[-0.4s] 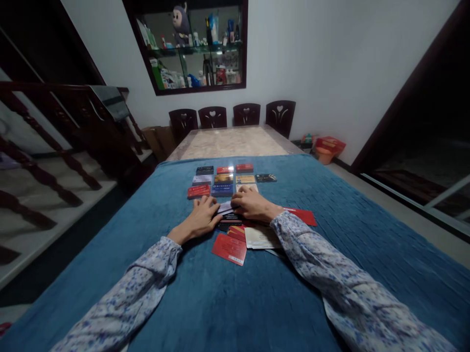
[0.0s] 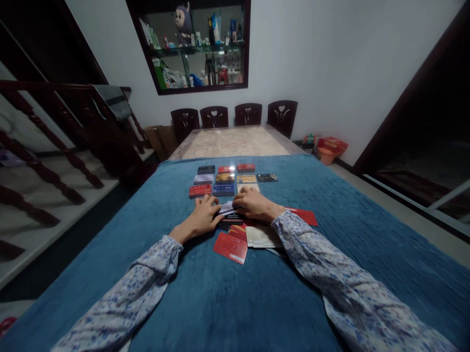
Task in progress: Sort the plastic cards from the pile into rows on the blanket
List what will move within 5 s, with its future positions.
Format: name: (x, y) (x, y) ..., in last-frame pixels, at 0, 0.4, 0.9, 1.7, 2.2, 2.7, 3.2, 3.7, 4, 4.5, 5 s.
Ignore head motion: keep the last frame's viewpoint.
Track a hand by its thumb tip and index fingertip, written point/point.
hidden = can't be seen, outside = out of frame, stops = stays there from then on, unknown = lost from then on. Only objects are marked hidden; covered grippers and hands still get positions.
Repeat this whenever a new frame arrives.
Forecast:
lavender plastic card: (227, 207) (227, 207) (226, 204) (225, 203) (226, 203) (225, 202) (225, 202) (224, 201) (219, 200) (211, 194) (204, 183)
left hand: (223, 216)/(223, 212) (224, 216)/(222, 217) (218, 208)/(220, 211) (214, 207)/(221, 201) (215, 212)/(220, 197) (217, 212)/(219, 194) (216, 211)/(218, 196) (213, 211)/(217, 195) (209, 208)/(213, 194) (200, 201)/(207, 190) (194, 190)/(199, 182)
right hand: (236, 213)/(234, 210) (236, 213)/(235, 211) (233, 203)/(233, 208) (236, 202)/(232, 196) (238, 207)/(231, 195) (238, 207)/(232, 194) (237, 208)/(232, 195) (235, 209)/(233, 196) (230, 207)/(229, 197) (221, 202)/(223, 193) (213, 190)/(215, 184)

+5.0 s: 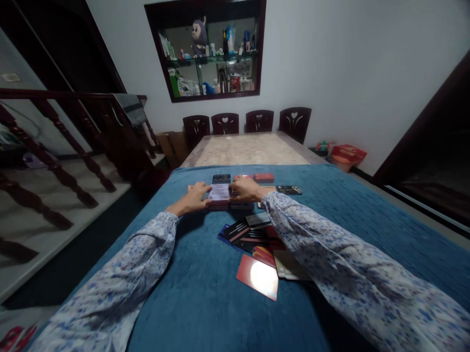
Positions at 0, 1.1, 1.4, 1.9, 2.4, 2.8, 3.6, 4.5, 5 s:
left hand: (210, 200)/(214, 191) (210, 193)/(214, 189) (211, 194)/(215, 190) (212, 194)/(214, 191) (211, 196)/(214, 190) (211, 194)/(214, 186) (211, 200)/(214, 203) (223, 226)/(226, 227) (235, 242)/(235, 232)
right hand: (230, 201)/(231, 194) (228, 193)/(229, 189) (228, 193)/(229, 189) (228, 194)/(228, 189) (229, 194)/(228, 190) (228, 190)/(230, 185) (236, 192)/(235, 195) (248, 220)/(247, 219) (248, 231)/(244, 224)

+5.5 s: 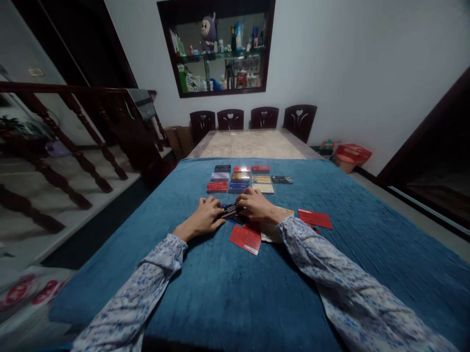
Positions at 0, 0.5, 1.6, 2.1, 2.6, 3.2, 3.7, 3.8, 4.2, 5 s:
black plastic card: (230, 211) (227, 211) (226, 205) (227, 204) (226, 202) (227, 201) (227, 201) (227, 199) (225, 193) (221, 178)
left hand: (224, 220)/(224, 217) (220, 217)/(222, 219) (214, 205)/(217, 203) (215, 212)/(219, 203) (216, 212)/(221, 199) (215, 211)/(219, 194) (215, 209)/(220, 196) (214, 207)/(220, 194) (213, 200)/(219, 188) (212, 185)/(215, 177)
right hand: (240, 214)/(236, 210) (237, 213)/(232, 211) (239, 204)/(232, 199) (239, 206)/(232, 197) (240, 207)/(232, 194) (239, 206)/(233, 190) (238, 208)/(234, 195) (237, 207)/(234, 194) (234, 200)/(233, 190) (231, 183)/(232, 180)

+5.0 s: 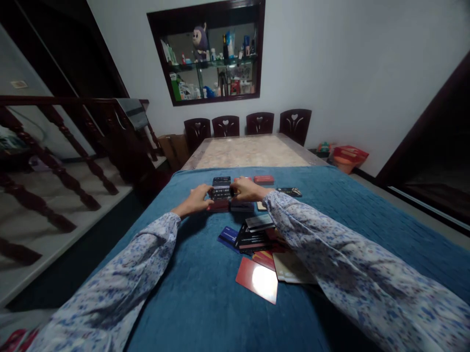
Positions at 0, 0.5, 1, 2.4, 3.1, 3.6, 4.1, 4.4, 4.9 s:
black plastic card: (221, 194) (221, 184) stops
left hand: (211, 202)/(215, 192) (213, 193)/(215, 184) (213, 187)/(216, 179) (214, 185)/(217, 184) (214, 185)/(217, 179) (209, 183)/(212, 178) (208, 190)/(213, 186) (212, 200)/(217, 196) (218, 221)/(225, 217)
right hand: (234, 199)/(234, 195) (233, 191)/(232, 186) (232, 185)/(232, 181) (229, 185)/(230, 181) (230, 186)/(229, 179) (230, 180)/(227, 174) (232, 180)/(229, 182) (232, 188)/(231, 189) (233, 205)/(231, 205)

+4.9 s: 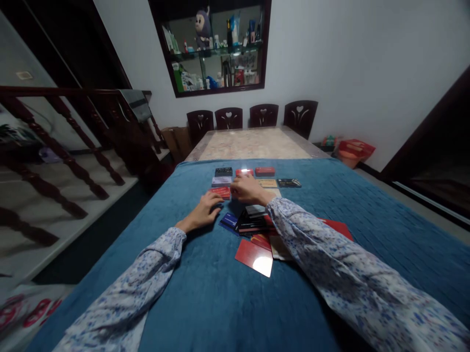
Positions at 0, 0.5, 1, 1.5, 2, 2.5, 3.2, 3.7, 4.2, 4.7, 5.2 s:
blue plastic card: (230, 221) (230, 221) (224, 223) (216, 225) (216, 223) (217, 215) (219, 210) (218, 213) (218, 212) (221, 211) (230, 201)
left hand: (220, 208)/(226, 204) (227, 229)/(236, 218) (216, 229)/(224, 220) (209, 234)/(215, 222) (206, 229)/(209, 226) (204, 216)/(207, 217) (206, 216)/(212, 209) (208, 219)/(213, 208) (209, 220)/(214, 205) (212, 220)/(216, 207) (219, 210)/(226, 196)
right hand: (233, 194)/(232, 194) (234, 212)/(235, 213) (229, 225)/(227, 219) (226, 233)/(222, 222) (225, 227)/(225, 223) (226, 211)/(226, 214) (232, 213)/(226, 205) (232, 217)/(226, 204) (231, 219)/(227, 203) (233, 218)/(230, 205) (240, 209)/(239, 199)

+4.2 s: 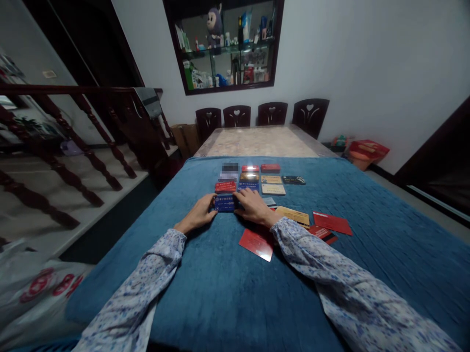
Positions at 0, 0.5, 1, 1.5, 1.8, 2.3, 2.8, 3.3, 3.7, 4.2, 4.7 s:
blue plastic card: (225, 203) (227, 202) (236, 194) (246, 186) stops
left hand: (216, 211)/(220, 197) (218, 211)/(222, 199) (225, 202)/(232, 190) (235, 191)/(238, 185) (237, 190)/(241, 184) (238, 191)/(241, 185) (239, 190)/(241, 185) (239, 191)/(242, 185) (239, 188)/(243, 182) (242, 187)/(246, 184) (242, 197)/(246, 193)
right hand: (236, 211)/(232, 196) (238, 210)/(236, 198) (245, 202)/(245, 194) (254, 191)/(253, 184) (257, 191)/(255, 182) (257, 192)/(256, 185) (257, 192)/(255, 187) (257, 193)/(255, 187) (258, 192)/(255, 185) (258, 186)/(255, 183) (265, 190)/(265, 194)

